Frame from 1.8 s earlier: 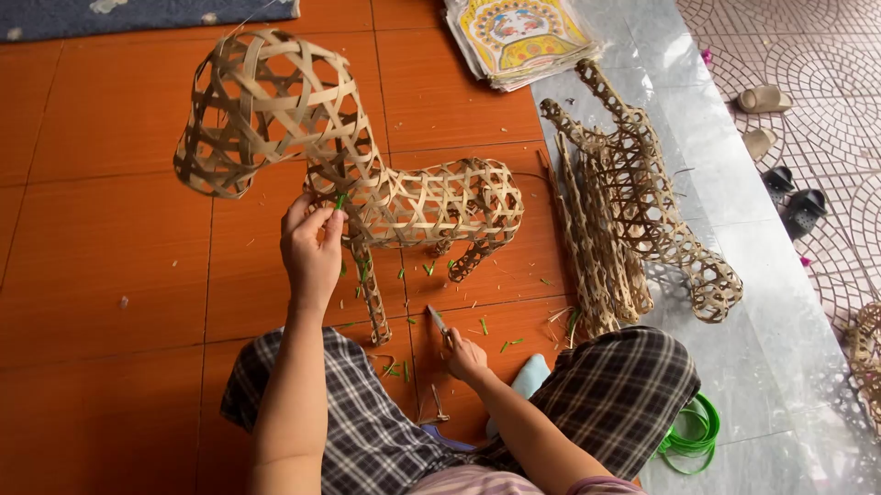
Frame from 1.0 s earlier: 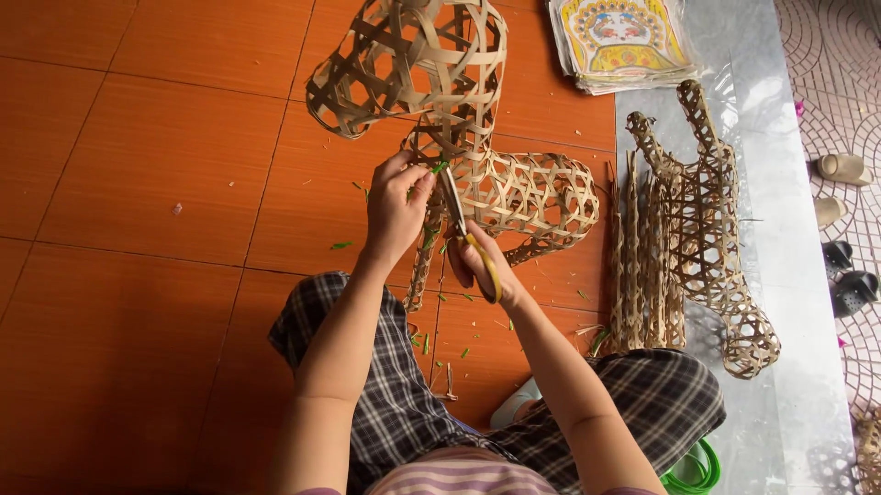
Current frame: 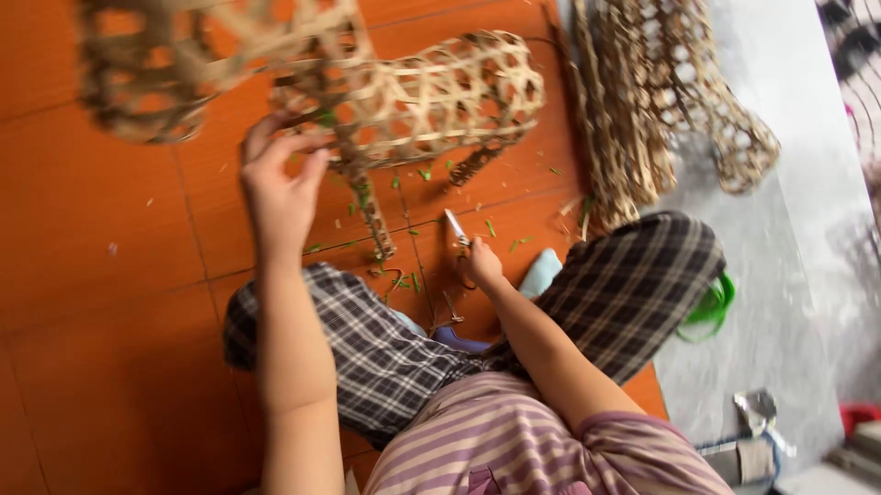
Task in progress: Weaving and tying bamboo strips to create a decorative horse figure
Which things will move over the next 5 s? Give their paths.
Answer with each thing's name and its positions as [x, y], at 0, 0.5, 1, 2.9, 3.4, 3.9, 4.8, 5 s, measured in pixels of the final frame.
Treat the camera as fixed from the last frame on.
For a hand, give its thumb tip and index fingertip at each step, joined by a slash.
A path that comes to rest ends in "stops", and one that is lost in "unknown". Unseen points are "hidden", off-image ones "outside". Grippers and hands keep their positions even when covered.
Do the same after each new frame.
woven bamboo horse frame: [344, 89] [333, 102] [250, 106] [208, 92] [213, 96] [222, 90] [569, 10] [577, 18]
woven bamboo leg piece: [585, 131] [585, 131] [586, 139] [303, 222] [307, 227] [306, 229] [333, 218] [334, 215]
left hand: [327, 153]/[323, 143] [295, 137]/[283, 135] [232, 144]/[227, 139] [237, 120]/[265, 140] [237, 121]/[268, 135] [259, 126]/[280, 132] [412, 145]/[423, 121] [432, 139]/[437, 129]
right hand: [461, 255]/[472, 249] [589, 183]/[583, 183] [589, 186]/[585, 184] outside unknown

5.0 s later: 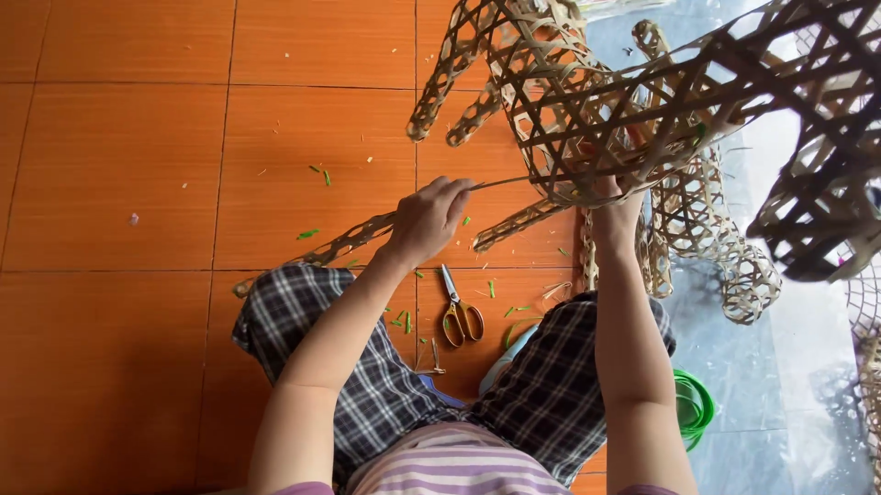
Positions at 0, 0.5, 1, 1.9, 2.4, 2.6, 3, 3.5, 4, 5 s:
woven bamboo horse frame: [613, 124] [582, 152] [579, 153] [583, 145] [643, 138] [635, 145] [642, 140] [631, 138] [632, 141] [605, 134]
woven bamboo leg piece: [365, 234] [397, 232] [415, 248] [420, 254] [392, 222] [399, 228] [401, 232] [402, 235] [437, 232] [413, 246]
left hand: [468, 191]/[474, 184] [495, 199]/[495, 192] [488, 210]/[483, 201] [481, 208]/[481, 196] [508, 191]/[507, 177] [515, 201]/[516, 184] [510, 203]/[512, 188] [506, 182]/[504, 181] [513, 182]/[511, 186] [513, 188]/[495, 179]
right hand: [593, 172]/[598, 162] [572, 201]/[577, 189] [558, 196]/[581, 178] [558, 187]/[576, 176] [606, 177]/[626, 162] [610, 173]/[634, 155] [612, 172]/[642, 155] [587, 174]/[622, 154] [590, 168]/[631, 147] [570, 190]/[585, 176]

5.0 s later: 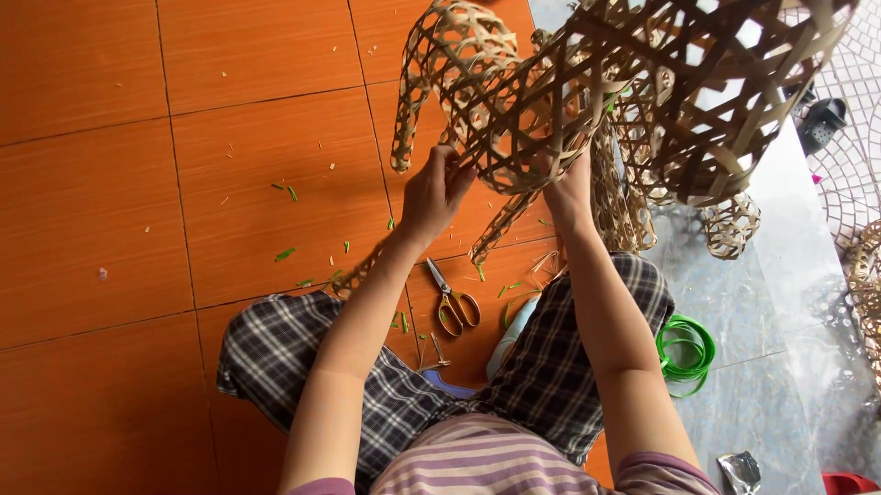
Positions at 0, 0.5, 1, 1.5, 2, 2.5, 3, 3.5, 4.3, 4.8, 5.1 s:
woven bamboo horse frame: [557, 96] [538, 123] [530, 149] [517, 138] [530, 99] [523, 101] [508, 171] [488, 156] [480, 106] [494, 168] [498, 176]
woven bamboo leg piece: [385, 247] [406, 223] [439, 167] [425, 221] [423, 219] [434, 202] [426, 191] [416, 204] [420, 209] [423, 201] [424, 198]
left hand: [475, 169]/[456, 163] [468, 192]/[467, 213] [444, 170]/[454, 174] [444, 187]/[450, 191] [458, 182]/[457, 184] [450, 165]/[457, 174] [427, 162]/[447, 170] [420, 149]/[434, 169] [427, 162]/[423, 195] [430, 154]/[430, 183] [422, 151]/[431, 175]
right hand: [534, 160]/[546, 143] [549, 161]/[564, 136] [521, 156]/[526, 125] [521, 156]/[526, 115] [517, 101]/[557, 52] [527, 150]/[558, 110] [482, 213]/[501, 180] [507, 158]/[472, 160] [559, 80]/outside [495, 180]/[505, 169] [485, 190]/[495, 178]

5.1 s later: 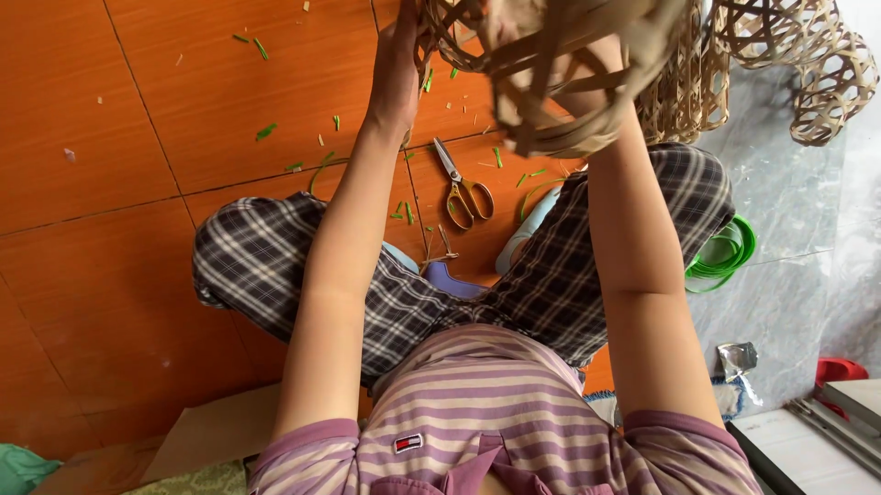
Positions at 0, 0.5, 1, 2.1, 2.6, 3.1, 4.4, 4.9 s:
woven bamboo horse frame: [530, 41] [543, 52] [545, 16] outside hidden hidden outside outside
woven bamboo leg piece: [420, 76] [427, 86] [430, 89] [377, 101] hidden hidden [386, 202] [390, 193]
coil of green plastic strip: [723, 250] [723, 250] [723, 250] [657, 186] [575, 188] [693, 311] stops
short green tie strip: [319, 168] [319, 168] [319, 168] [319, 168] [319, 168] [329, 168] [419, 109] [416, 117]
left hand: outside/[430, 37] outside/[453, 34] [430, 14]/[457, 14] [309, 10]/outside unknown
right hand: [507, 68]/[524, 46] [526, 53]/[548, 19] [549, 12]/outside [495, 148]/[502, 150] [391, 98]/[407, 112] [350, 177]/[355, 173] [440, 101]/[437, 106] [444, 107]/[441, 122]

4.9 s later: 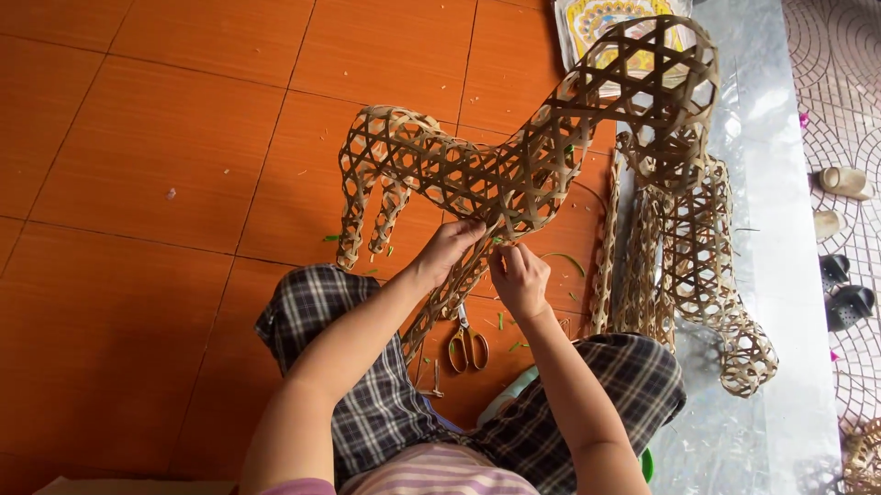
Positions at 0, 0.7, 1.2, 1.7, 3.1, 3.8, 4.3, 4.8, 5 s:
woven bamboo horse frame: [523, 172] [528, 177] [531, 174] [523, 172] [577, 198] [530, 173] [526, 184] [540, 183] [547, 182]
woven bamboo leg piece: [447, 289] [455, 290] [459, 292] [458, 290] [477, 286] [455, 280] [466, 282] stops
short green tie strip: [497, 242] [517, 244] [508, 236] [499, 238] [533, 260] [512, 244] [509, 243] [510, 238] [515, 237]
left hand: [492, 221]/[496, 228] [496, 222]/[497, 228] [496, 224]/[501, 228] [490, 226]/[500, 227] [515, 244]/[520, 245] [472, 229]/[475, 233] [479, 235]/[480, 238] [499, 244]/[497, 245] [504, 237]/[504, 241]
right hand: [504, 249]/[502, 255] [518, 246]/[516, 253] [506, 244]/[500, 247] [496, 253]/[496, 237] [527, 265]/[529, 245] [519, 263]/[517, 263] [506, 255]/[510, 263] [506, 251]/[510, 258] [509, 250]/[512, 256]

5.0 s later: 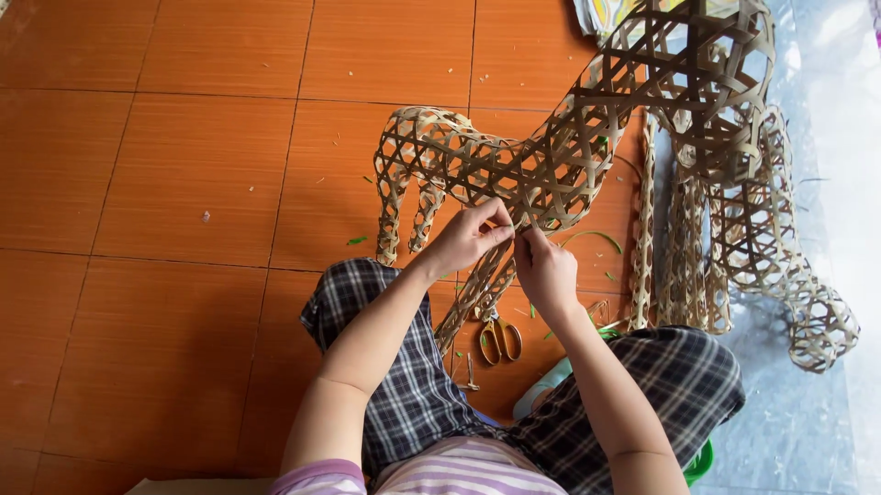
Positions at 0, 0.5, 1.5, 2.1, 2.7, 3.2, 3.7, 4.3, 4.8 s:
woven bamboo horse frame: [551, 165] [549, 162] [542, 153] [547, 158] [541, 164] [543, 157] [523, 148] [539, 151] [541, 152]
woven bamboo leg piece: [475, 286] [464, 299] [462, 297] [467, 289] [464, 290] [465, 295] [450, 290] [462, 289] [463, 293]
short green tie strip: [519, 230] [527, 225] [517, 227] [518, 226] [519, 230] [517, 216] [501, 217] [497, 220] [507, 216]
left hand: [509, 229]/[509, 234] [521, 241]/[517, 239] [508, 220]/[519, 224] [504, 226]/[509, 229] [511, 226]/[506, 242] [508, 226]/[516, 225] [490, 219]/[500, 222] [506, 230]/[502, 232] [498, 220]/[510, 223]
right hand: [519, 241]/[523, 247] [522, 236]/[523, 244] [522, 235]/[518, 222] [519, 236]/[521, 241] [532, 234]/[527, 241] [521, 245]/[522, 239] [499, 242]/[504, 246] [517, 226]/[513, 227] [512, 229]/[506, 217]

